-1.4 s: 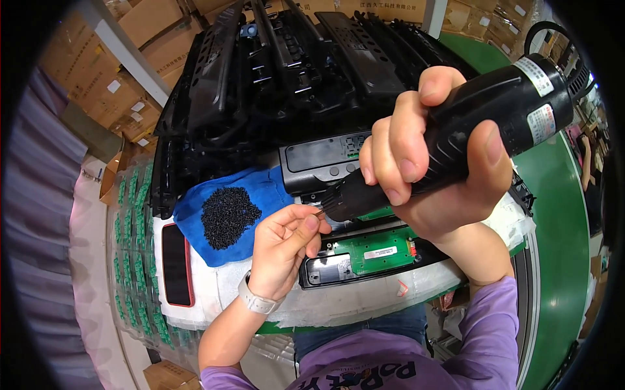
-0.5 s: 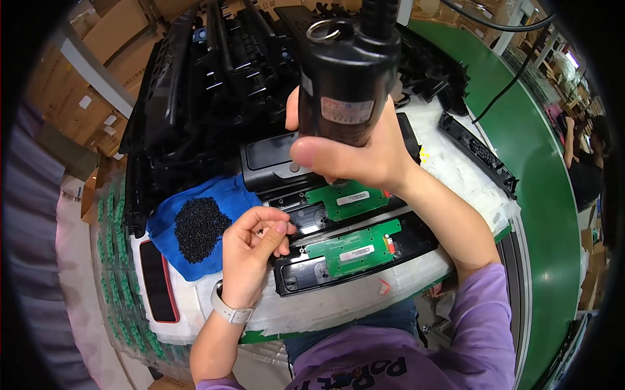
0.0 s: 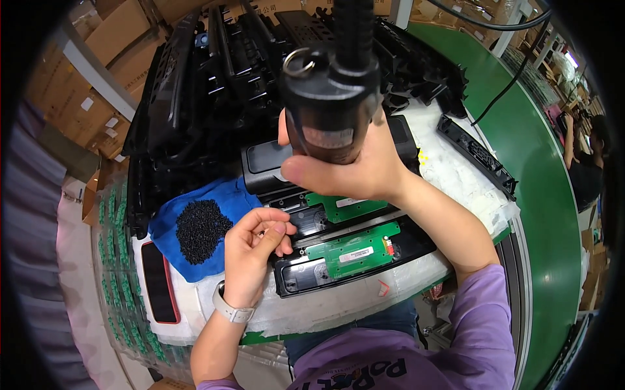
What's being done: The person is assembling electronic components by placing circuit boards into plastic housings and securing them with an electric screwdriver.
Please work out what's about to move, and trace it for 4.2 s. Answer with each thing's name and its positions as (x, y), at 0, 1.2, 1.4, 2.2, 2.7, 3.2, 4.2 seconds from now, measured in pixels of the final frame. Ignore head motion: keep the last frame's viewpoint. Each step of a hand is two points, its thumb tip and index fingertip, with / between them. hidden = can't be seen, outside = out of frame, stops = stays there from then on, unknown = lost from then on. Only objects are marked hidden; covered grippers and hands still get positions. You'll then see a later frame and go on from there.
black electric screwdriver: (330, 122) (318, 103) (311, 100) (419, 121) (409, 124) (347, 97) (370, 106)
left hand: (284, 223)/(287, 218) (280, 218)/(290, 214) (277, 217)/(287, 213) (286, 231)/(294, 222) (282, 234)/(290, 222) (258, 220)/(267, 211) (282, 223)/(287, 217)
right hand: (283, 171)/(300, 141) (283, 138)/(300, 127) (282, 139)/(299, 132) (418, 95)/(337, 82) (422, 86)/(343, 83) (299, 132)/(313, 132) (319, 142)/(312, 126)

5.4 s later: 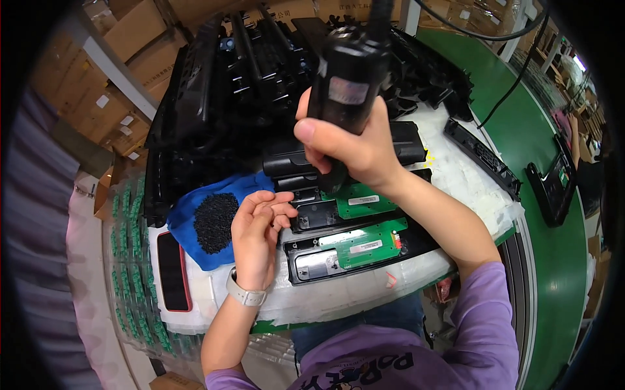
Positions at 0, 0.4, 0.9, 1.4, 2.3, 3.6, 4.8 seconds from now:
black electric screwdriver: (344, 102) (316, 106) (334, 113) (405, 112) (407, 123) (364, 122) (448, 155)
left hand: (264, 200)/(273, 194) (276, 199)/(289, 199) (290, 204)/(293, 201) (303, 219)/(307, 220) (312, 222)/(314, 217) (269, 198)/(283, 191) (331, 237)/(328, 232)
right hand: (298, 125)/(308, 130) (280, 137)/(291, 137) (293, 155)/(302, 145) (413, 68)/(376, 79) (439, 80)/(375, 76) (319, 158)/(327, 156) (483, 127)/(430, 116)

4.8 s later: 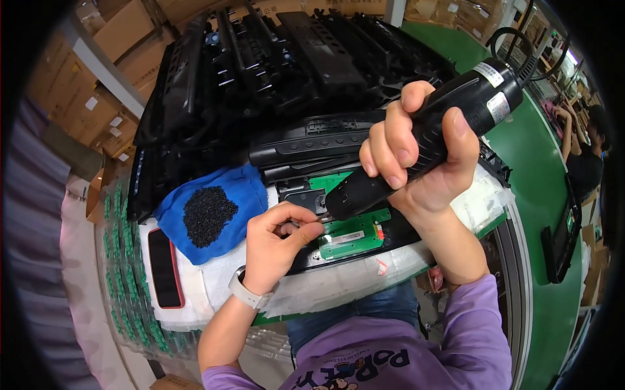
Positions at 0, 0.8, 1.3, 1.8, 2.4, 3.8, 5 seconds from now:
black electric screwdriver: (430, 135) (418, 97) (408, 98) (378, 97) (439, 116) (454, 155) (405, 99)
left hand: (319, 226)/(316, 221) (342, 241)/(326, 196) (333, 239)/(327, 205) (330, 234)/(326, 205) (211, 202)/(202, 204) (319, 226)/(326, 223) (288, 207)/(297, 204)
right hand: (464, 106)/(410, 96) (386, 94)/(380, 91) (370, 102)/(373, 113) (338, 115)/(352, 118) (419, 125)/(400, 99) (518, 158)/(456, 116) (367, 106)/(369, 111)

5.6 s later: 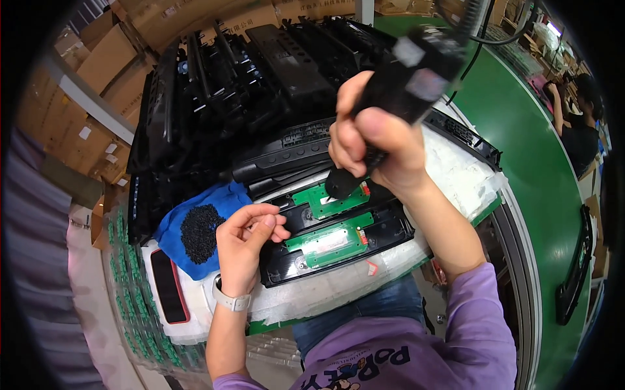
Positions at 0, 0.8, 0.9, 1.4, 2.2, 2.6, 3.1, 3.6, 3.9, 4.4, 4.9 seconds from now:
black electric screwdriver: (395, 107) (393, 136) (387, 126) (365, 118) (393, 124) (410, 139) (393, 134) (400, 117) (386, 117) (436, 137) (412, 154)
left hand: (276, 218)/(279, 210) (303, 241)/(302, 225) (293, 228)/(292, 213) (250, 210)/(261, 205) (260, 208)/(269, 214) (299, 231)/(302, 230) (310, 241)/(313, 236) (259, 211)/(270, 206) (251, 206)/(268, 212) (286, 227)/(287, 232) (307, 241)/(301, 239)
right hand: (366, 113)/(343, 109) (400, 97)/(356, 101) (385, 92)/(349, 100) (325, 142)/(328, 138) (358, 150)/(338, 132) (442, 112)/(383, 100) (401, 101)/(364, 108) (363, 135)/(359, 121) (345, 145)/(356, 150) (438, 141)/(400, 109) (448, 131)/(407, 111)

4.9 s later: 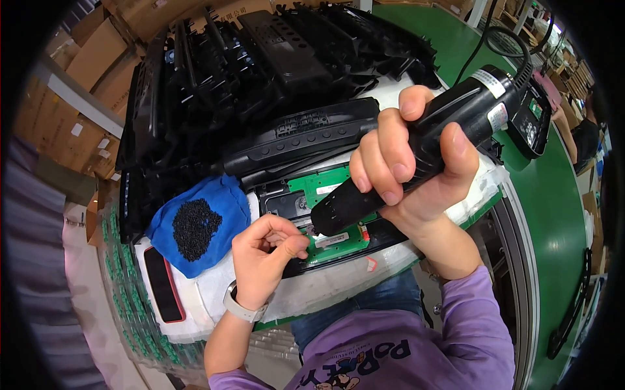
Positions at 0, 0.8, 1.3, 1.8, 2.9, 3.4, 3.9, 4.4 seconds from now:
black electric screwdriver: (420, 148) (422, 80) (393, 77) (396, 80) (470, 118) (449, 132) (429, 177) (415, 156)
left hand: (304, 237)/(297, 235) (305, 237)/(293, 216) (308, 241)/(294, 220) (324, 274)/(295, 220) (195, 215)/(189, 218) (224, 197)/(234, 195) (293, 224)/(303, 222) (301, 228)/(309, 228)
right hand: (459, 125)/(416, 101) (392, 76)/(388, 81) (364, 78)/(373, 90) (365, 86)/(370, 96) (522, 108)/(472, 76) (494, 128)/(436, 94) (503, 191)/(435, 131) (467, 129)/(409, 106)

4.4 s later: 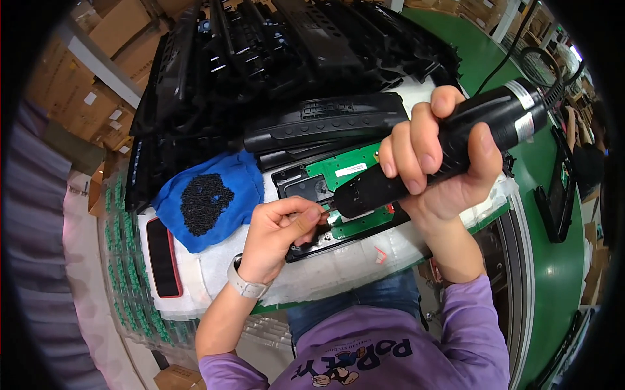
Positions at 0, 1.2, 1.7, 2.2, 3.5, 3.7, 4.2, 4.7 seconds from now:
black electric screwdriver: (444, 146) (420, 129) (440, 150) (436, 149) (338, 112) (355, 144) (436, 134) (423, 142)
left hand: (317, 211)/(324, 212) (311, 203)/(317, 200) (317, 213)/(322, 206) (319, 215)/(320, 206) (325, 212)/(329, 215) (321, 209)/(328, 214) (319, 215)/(320, 210) (315, 213)/(319, 216)
right hand: (492, 128)/(443, 100) (425, 124)/(382, 101) (506, 146)/(448, 105) (497, 151)/(435, 113) (294, 153)/(309, 150) (299, 182)/(310, 154) (477, 106)/(436, 86) (459, 102)/(421, 98)

